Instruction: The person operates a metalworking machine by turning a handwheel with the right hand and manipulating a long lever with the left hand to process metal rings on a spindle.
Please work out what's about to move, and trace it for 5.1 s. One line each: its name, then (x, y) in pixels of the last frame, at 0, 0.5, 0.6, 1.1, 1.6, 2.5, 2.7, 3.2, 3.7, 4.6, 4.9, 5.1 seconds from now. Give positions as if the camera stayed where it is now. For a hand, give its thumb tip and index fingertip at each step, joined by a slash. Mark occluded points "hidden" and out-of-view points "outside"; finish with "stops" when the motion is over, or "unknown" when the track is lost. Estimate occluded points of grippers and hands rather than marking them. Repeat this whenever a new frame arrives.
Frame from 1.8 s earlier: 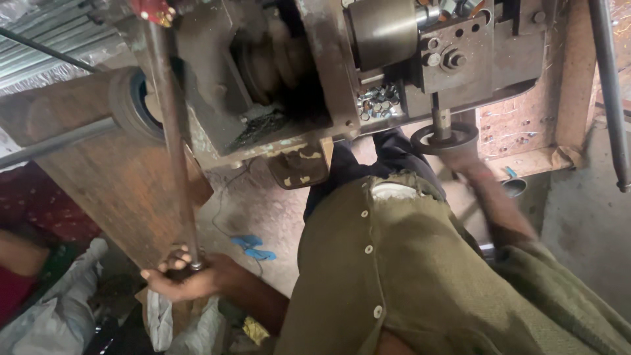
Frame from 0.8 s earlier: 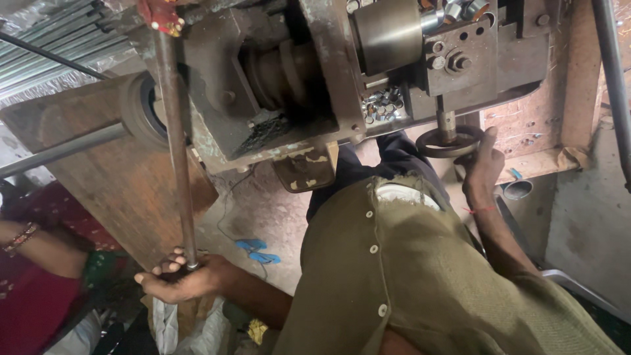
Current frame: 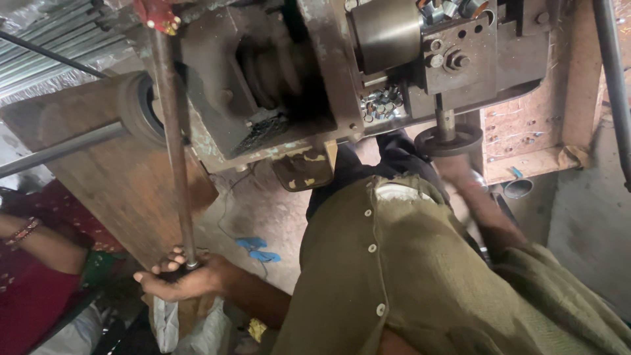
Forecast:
left hand: (123, 280)/(145, 272) (160, 251)/(121, 268) (157, 248)/(121, 271) (135, 269)/(153, 263) (106, 292)/(135, 274) (119, 282)/(141, 269) (133, 280)/(141, 264) (129, 278)/(155, 268) (124, 278)/(154, 271) (140, 255)/(99, 269) (150, 250)/(127, 267) (131, 279)/(151, 267)
right hand: (408, 130)/(409, 124) (435, 134)/(424, 131) (424, 131)/(418, 128) (387, 139)/(391, 124) (494, 111)/(456, 122) (421, 161)/(413, 162) (423, 140)/(410, 140) (443, 114)/(439, 101) (495, 116)/(457, 116) (425, 133)/(425, 135) (417, 161)/(415, 163) (430, 138)/(423, 134)

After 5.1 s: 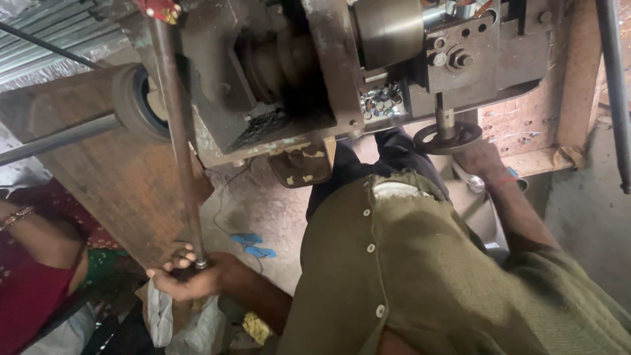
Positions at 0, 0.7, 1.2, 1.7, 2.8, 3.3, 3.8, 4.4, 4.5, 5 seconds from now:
left hand: (128, 275)/(149, 263) (136, 275)/(160, 268) (112, 284)/(143, 267) (149, 246)/(105, 266) (117, 280)/(138, 263) (107, 281)/(135, 263) (141, 261)/(102, 263) (156, 246)/(112, 270) (148, 252)/(106, 270) (126, 282)/(149, 266)
right hand: (431, 135)/(423, 131) (418, 128)/(417, 133) (504, 108)/(463, 138) (458, 140)/(450, 141) (452, 142)/(440, 137) (494, 119)/(460, 122) (513, 112)/(476, 148) (456, 148)/(450, 155) (425, 164)/(424, 168) (409, 146)/(399, 145)

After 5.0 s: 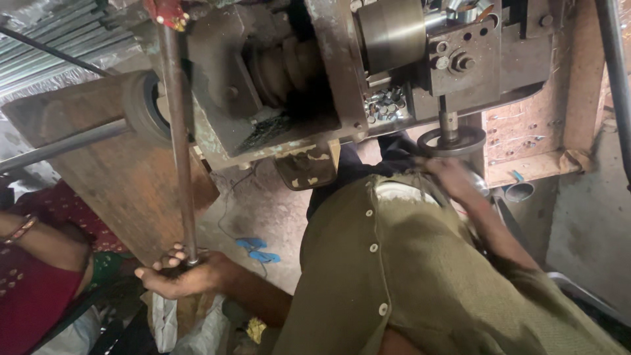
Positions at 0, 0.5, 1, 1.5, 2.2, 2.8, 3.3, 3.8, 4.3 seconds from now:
left hand: (125, 280)/(148, 265) (162, 244)/(139, 262) (103, 282)/(125, 258) (117, 277)/(121, 254) (113, 274)/(140, 264) (114, 281)/(142, 267) (132, 282)/(140, 249) (109, 276)/(134, 261) (140, 273)/(126, 258)
right hand: (408, 147)/(398, 146) (468, 115)/(446, 127) (513, 111)/(473, 149) (422, 129)/(422, 126) (400, 152)/(409, 147) (455, 125)/(439, 148) (508, 108)/(466, 134) (429, 128)/(432, 129) (428, 133)/(425, 131)

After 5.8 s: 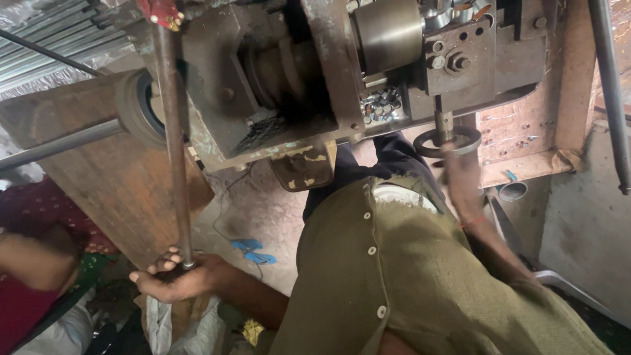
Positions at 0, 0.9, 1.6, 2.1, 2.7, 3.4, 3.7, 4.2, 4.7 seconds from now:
left hand: (112, 287)/(134, 268) (112, 280)/(138, 271) (96, 283)/(126, 265) (113, 285)/(142, 271) (109, 286)/(135, 272) (115, 279)/(140, 268) (128, 277)/(156, 273) (101, 285)/(136, 265) (114, 289)/(105, 261)
right hand: (446, 140)/(448, 132) (396, 148)/(406, 146) (487, 122)/(452, 125) (504, 108)/(468, 145) (444, 144)/(440, 147) (433, 134)/(424, 136) (406, 134)/(410, 130) (496, 118)/(454, 125) (401, 141)/(412, 125)

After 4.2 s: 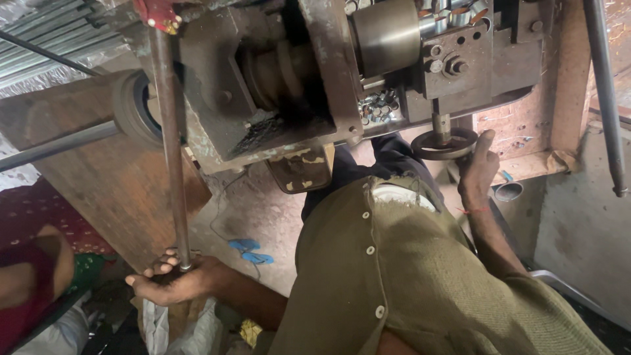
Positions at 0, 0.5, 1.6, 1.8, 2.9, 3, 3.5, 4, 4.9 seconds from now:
left hand: (100, 289)/(135, 268) (114, 293)/(103, 264) (122, 286)/(149, 277) (125, 282)/(148, 273) (112, 280)/(134, 272) (116, 286)/(130, 269) (110, 289)/(134, 271) (128, 281)/(153, 274) (110, 291)/(134, 272)
right hand: (497, 118)/(454, 126) (401, 141)/(412, 126) (427, 118)/(432, 96) (410, 141)/(417, 129) (413, 137)/(416, 123) (448, 143)/(449, 132) (413, 141)/(417, 138) (393, 142)/(397, 134) (502, 115)/(463, 152)

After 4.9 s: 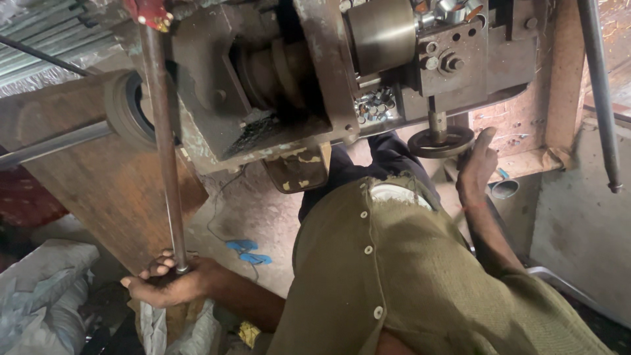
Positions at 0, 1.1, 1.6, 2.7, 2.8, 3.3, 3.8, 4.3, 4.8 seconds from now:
left hand: (104, 289)/(129, 270) (109, 280)/(141, 274) (120, 281)/(144, 276) (111, 289)/(136, 279) (111, 284)/(137, 277) (118, 284)/(145, 277) (126, 285)/(153, 277) (110, 285)/(144, 275) (108, 287)/(138, 275)
right hand: (498, 114)/(460, 151) (400, 149)/(399, 151) (458, 121)/(437, 126) (444, 138)/(440, 125) (440, 149)/(436, 166) (394, 147)/(404, 140) (408, 138)/(407, 150) (507, 105)/(459, 143) (392, 141)/(404, 138)

